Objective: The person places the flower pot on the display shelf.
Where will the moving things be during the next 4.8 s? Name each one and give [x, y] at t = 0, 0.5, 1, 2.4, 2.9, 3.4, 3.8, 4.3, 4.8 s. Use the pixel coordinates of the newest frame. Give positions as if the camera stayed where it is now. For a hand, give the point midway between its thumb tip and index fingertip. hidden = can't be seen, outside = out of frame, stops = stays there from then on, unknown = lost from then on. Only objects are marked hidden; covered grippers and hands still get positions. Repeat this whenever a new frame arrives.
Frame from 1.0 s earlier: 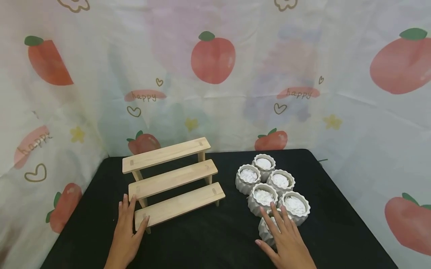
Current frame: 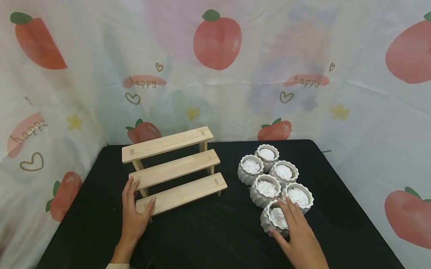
white ribbed ceramic flower pot: [275, 218] [278, 218] [278, 218] [277, 220] [271, 220] [249, 211] [239, 199] [233, 170] [223, 156]
right hand: [281, 213] [290, 215] [288, 218] [286, 214] [279, 214] [257, 206] [248, 194] [243, 166] [232, 150]

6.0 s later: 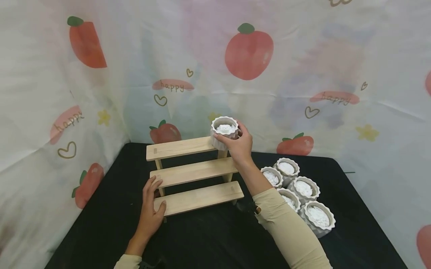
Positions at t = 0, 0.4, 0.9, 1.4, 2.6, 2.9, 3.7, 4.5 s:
right hand: [233, 127] [230, 125] [229, 123] [228, 124] [244, 155] [264, 170] [320, 201] [323, 215]

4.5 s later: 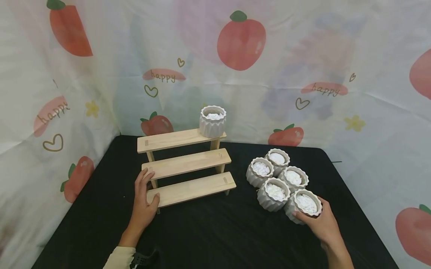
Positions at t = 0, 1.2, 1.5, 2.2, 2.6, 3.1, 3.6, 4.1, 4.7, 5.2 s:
white ribbed ceramic flower pot: [303, 207] [309, 205] [313, 201] [300, 185] [284, 179] [255, 174] [238, 163] [218, 150] [198, 141] [190, 136]
right hand: [311, 203] [316, 201] [319, 196] [306, 180] [290, 173] [263, 170] [245, 158] [225, 146] [205, 137] [197, 132]

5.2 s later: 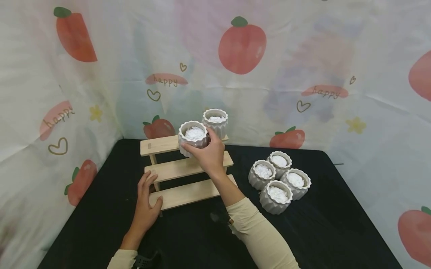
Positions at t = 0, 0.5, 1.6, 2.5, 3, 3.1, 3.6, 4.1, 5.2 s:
white ribbed ceramic flower pot: [193, 138] [189, 136] [183, 129] stops
right hand: [199, 134] [198, 131] [194, 125] [193, 125] [196, 130] [196, 132] [202, 142] [230, 150] [283, 179]

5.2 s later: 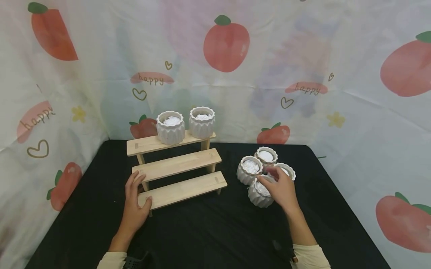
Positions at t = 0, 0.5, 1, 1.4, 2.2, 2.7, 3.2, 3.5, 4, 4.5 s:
white ribbed ceramic flower pot: [262, 191] [263, 191] [264, 191] [264, 191] [263, 191] [265, 188] [264, 185] [261, 183] [257, 179] [249, 172]
right hand: [269, 173] [274, 179] [275, 185] [274, 186] [272, 186] [274, 183] [272, 180] [270, 177] [265, 173] [256, 167]

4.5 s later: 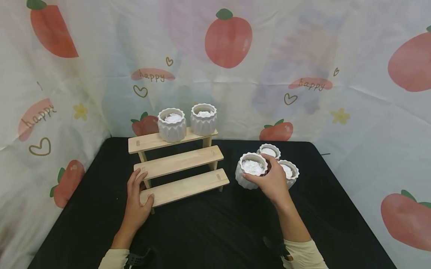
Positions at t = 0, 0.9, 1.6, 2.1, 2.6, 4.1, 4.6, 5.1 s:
white ribbed ceramic flower pot: [251, 170] [231, 163] [218, 159] [208, 157] [202, 153] [199, 152] stops
right hand: [259, 165] [238, 157] [225, 153] [215, 150] [208, 146] [206, 145] [209, 147] [220, 155]

